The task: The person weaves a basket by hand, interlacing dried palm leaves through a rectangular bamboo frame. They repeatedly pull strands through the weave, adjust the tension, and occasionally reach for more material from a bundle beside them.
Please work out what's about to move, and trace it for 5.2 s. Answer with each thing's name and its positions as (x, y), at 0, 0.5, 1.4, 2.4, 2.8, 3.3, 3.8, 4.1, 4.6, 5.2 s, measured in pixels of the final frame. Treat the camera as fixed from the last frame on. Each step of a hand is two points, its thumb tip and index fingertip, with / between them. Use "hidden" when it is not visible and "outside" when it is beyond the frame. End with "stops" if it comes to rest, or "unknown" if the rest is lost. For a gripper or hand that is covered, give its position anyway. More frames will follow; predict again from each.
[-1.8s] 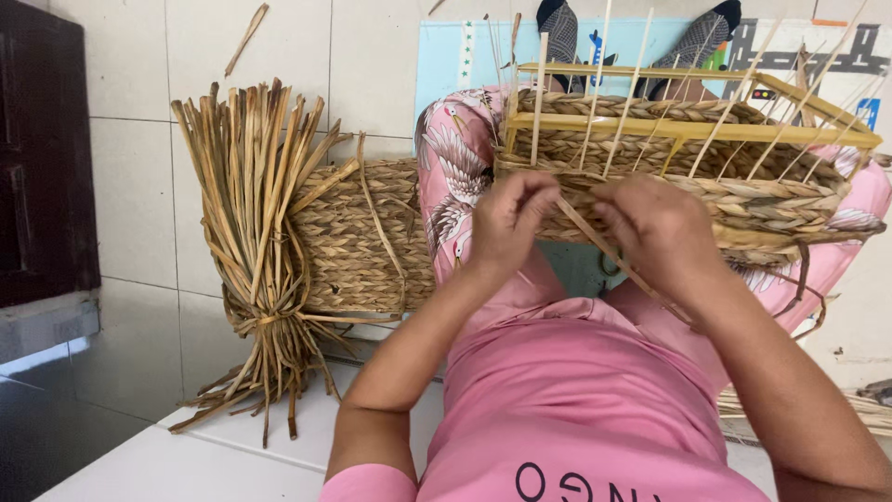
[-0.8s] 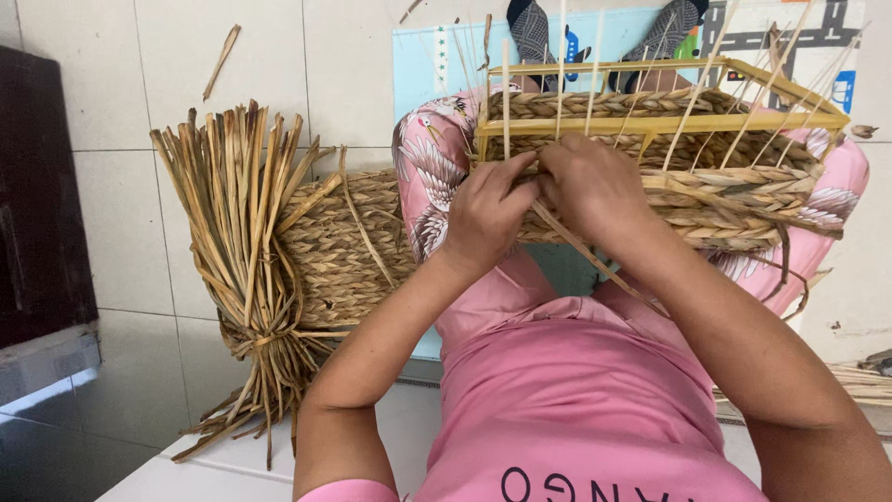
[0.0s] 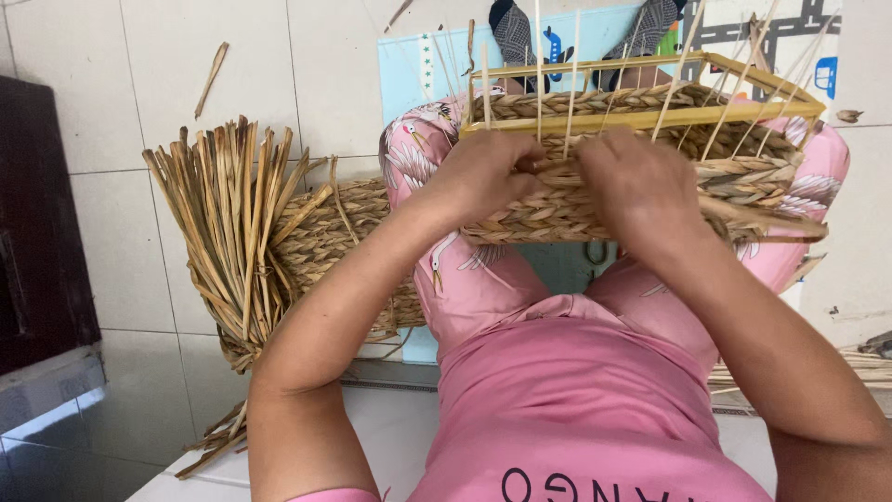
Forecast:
dried palm weaving strands: (711, 206) (666, 201) (615, 224) (601, 164) (646, 195) (649, 192) (586, 221) (584, 215) (590, 185) (590, 228)
left hand: (534, 179)/(534, 168) (536, 182)/(537, 167) (538, 177)/(541, 169) (557, 175)/(560, 164) (559, 184)/(555, 167) (562, 162)/(566, 150) (558, 168)/(559, 166) (566, 165)/(574, 147) (576, 171)/(576, 155) (568, 158)/(568, 144)
right hand: (582, 173)/(586, 163) (555, 170)/(546, 158) (654, 179)/(671, 145) (629, 174)/(633, 148) (577, 177)/(572, 151) (603, 197)/(590, 186) (590, 178)/(595, 164) (597, 191)/(606, 177) (605, 192)/(615, 164) (598, 199)/(593, 196)

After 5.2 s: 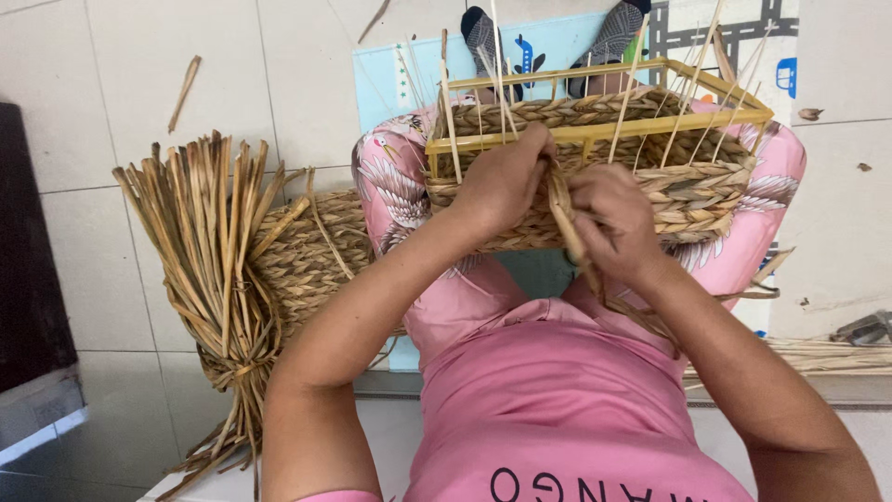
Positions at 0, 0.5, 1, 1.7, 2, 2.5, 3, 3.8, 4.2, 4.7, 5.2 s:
woven basket with bamboo frame: (592, 165) (600, 160) (592, 164) (586, 167) (590, 168) (593, 165) (592, 164) (580, 165) (583, 163) (572, 168) (571, 175)
dried palm weaving strands: (569, 230) (648, 212) (657, 151) (670, 163) (693, 167) (620, 162) (654, 133) (620, 103) (638, 129) (649, 141) (564, 129)
left hand: (543, 162)/(543, 149) (561, 157)/(559, 143) (559, 178)/(558, 165) (555, 161)/(553, 151) (563, 175)/(563, 164) (580, 176)/(575, 170) (571, 174)/(559, 165) (548, 178)/(549, 166) (550, 181)/(552, 177) (551, 189)/(557, 164) (551, 194)/(554, 168)
right hand: (574, 202)/(570, 199) (727, 199)/(758, 139) (650, 183)/(656, 161) (557, 233)/(589, 194) (592, 177)/(605, 171) (618, 175)/(625, 149) (616, 198)/(625, 181) (574, 148)/(585, 146) (584, 162)/(588, 159) (613, 165)/(612, 138) (574, 127)/(560, 107)

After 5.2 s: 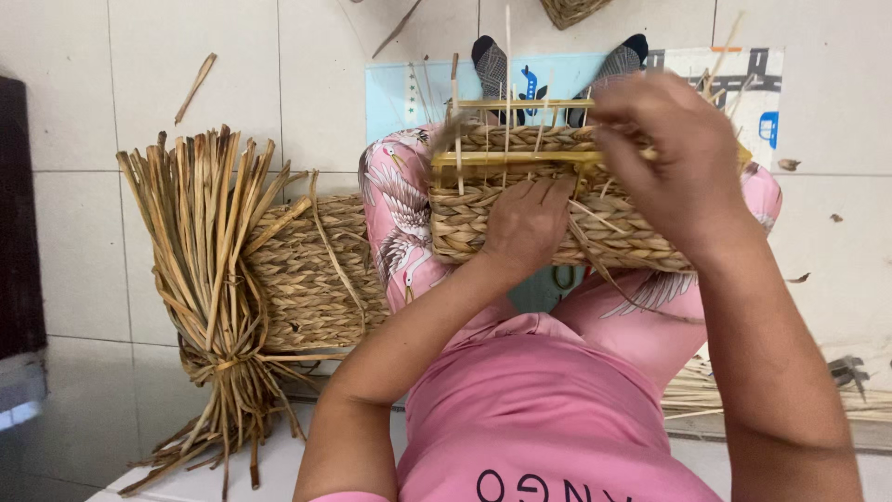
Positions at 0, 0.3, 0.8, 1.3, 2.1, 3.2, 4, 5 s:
dried palm weaving strands: (585, 139) (572, 158) (603, 182) (665, 179) (706, 193) (678, 209) (668, 151) (628, 186)
left hand: (564, 203)/(569, 178) (567, 197)/(572, 172) (566, 195)/(567, 180) (565, 192)/(569, 174) (556, 197)/(567, 179) (590, 212)/(592, 193) (589, 182)/(592, 173) (590, 182)/(589, 183)
right hand: (600, 137)/(589, 117) (591, 175)/(591, 164) (617, 190)/(634, 166) (725, 191)/(739, 167) (858, 200)/(807, 206) (602, 262)/(620, 245) (612, 208)/(614, 202) (648, 194)/(655, 185)

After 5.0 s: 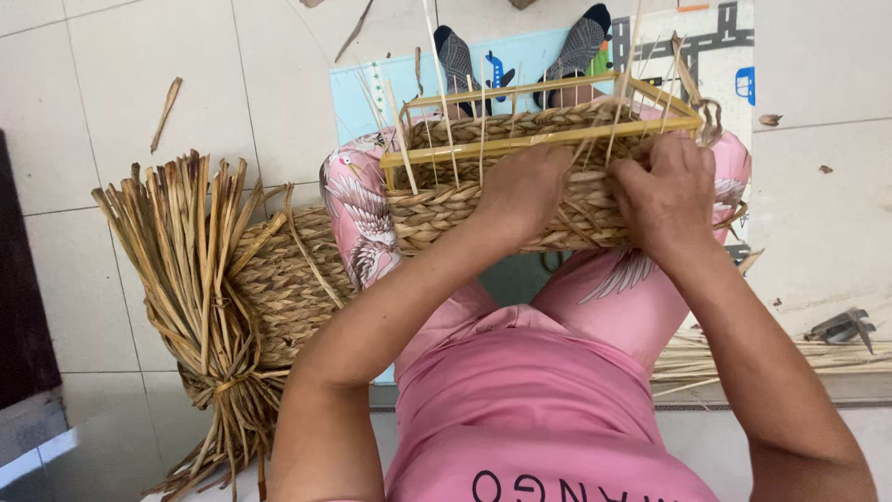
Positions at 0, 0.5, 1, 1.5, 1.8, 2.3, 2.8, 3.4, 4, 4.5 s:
woven basket with bamboo frame: (541, 172) (543, 180) (547, 177) (542, 176) (542, 173) (545, 174) (552, 193) (579, 183) (544, 186) (544, 186)
long dried palm leaf strip: (302, 248) (302, 248) (302, 248) (302, 248) (302, 248) (302, 248) (302, 248) (302, 248) (323, 240) (494, 232)
dried palm weaving strands: (599, 174) (639, 184) (615, 168) (661, 176) (664, 192) (608, 234) (583, 255) (554, 254) stops
left hand: (555, 175)/(556, 176) (582, 169)/(598, 139) (566, 173)/(578, 170) (577, 188)/(584, 165) (582, 168)/(580, 163) (587, 177)/(590, 173) (585, 184)/(582, 186) (368, 168)/(367, 157) (367, 241)/(363, 234) (419, 206)/(421, 197)
right hand: (613, 181)/(618, 172) (584, 241)/(607, 214) (626, 180)/(637, 171) (613, 170)/(603, 165) (654, 182)/(615, 185) (616, 186)/(622, 171) (660, 209)/(676, 194) (728, 202)/(730, 187) (563, 238)/(561, 236) (673, 252)/(667, 240)

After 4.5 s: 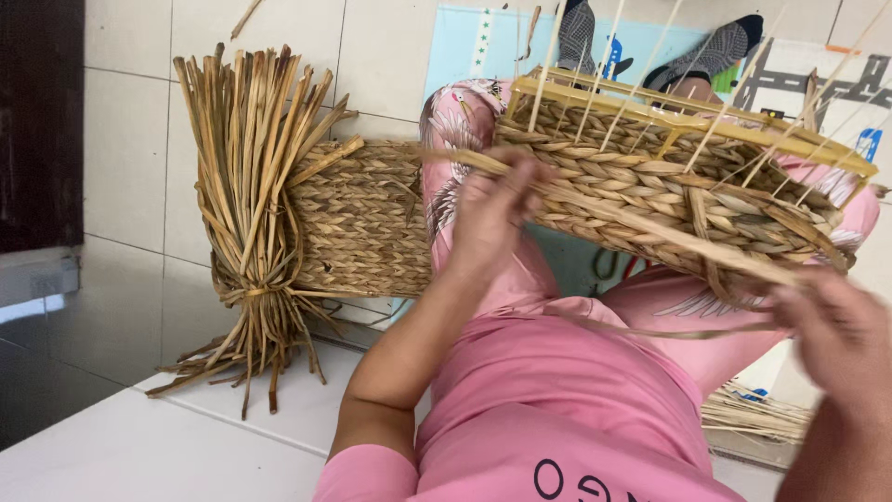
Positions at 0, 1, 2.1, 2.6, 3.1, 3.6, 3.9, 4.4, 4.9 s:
woven basket with bamboo frame: (676, 184) (703, 177) (685, 170) (699, 168) (702, 171) (679, 172) (684, 169) stops
long dried palm leaf strip: (620, 216) (803, 226) (868, 215) (882, 226) outside (851, 216) (881, 219) outside outside
dried palm weaving strands: (704, 237) (790, 262) hidden hidden hidden hidden hidden hidden hidden
left hand: (531, 168)/(533, 160) (723, 218)/(721, 216) (724, 182)/(734, 175) (729, 187)/(732, 178) (737, 178)/(745, 168) (735, 190)/(728, 189) (752, 188)/(768, 179) (758, 207)/(754, 196) (758, 216)/(780, 200)
right hand: (764, 292)/(760, 278) (756, 242)/(764, 230) (713, 249)/(737, 237) (828, 169)/(790, 164) (765, 256)/(767, 214) (797, 213)/(801, 205) (803, 238)/(827, 226) (860, 219)/outside (789, 202)/(793, 192)

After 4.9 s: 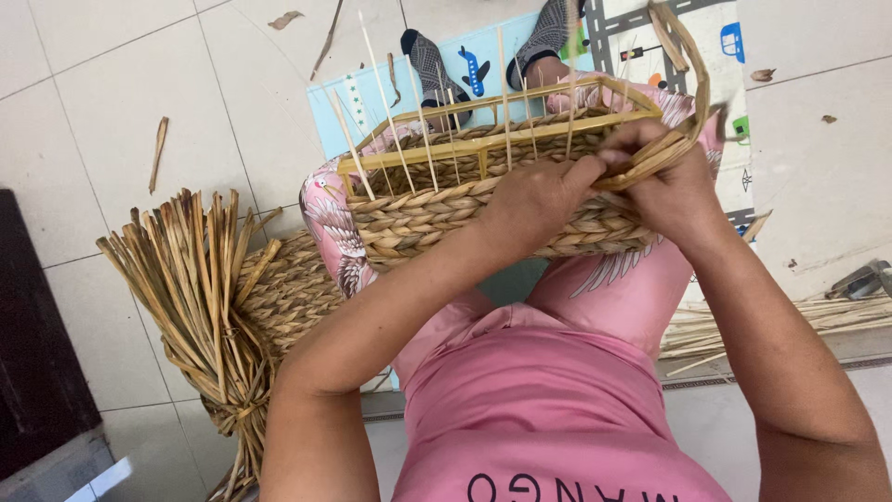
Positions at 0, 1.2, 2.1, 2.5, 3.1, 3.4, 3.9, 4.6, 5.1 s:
long dried palm leaf strip: (655, 158) (642, 167) (631, 200) (661, 169) (667, 172) (656, 173) (679, 144) (683, 124) (640, 111)
left hand: (586, 186)/(594, 167) (606, 158)/(610, 146) (596, 176)/(603, 163) (603, 160)/(621, 138) (622, 158)/(630, 140) (620, 154)/(622, 148) (627, 164)/(625, 154) (631, 166)/(630, 137) (628, 143)/(621, 133)
right hand: (611, 162)/(611, 151) (639, 189)/(648, 176) (624, 175)/(620, 166) (687, 163)/(745, 112) (682, 170)/(687, 161) (643, 216)/(657, 195) (685, 161)/(696, 151) (658, 144)/(662, 145) (655, 149)/(655, 143)

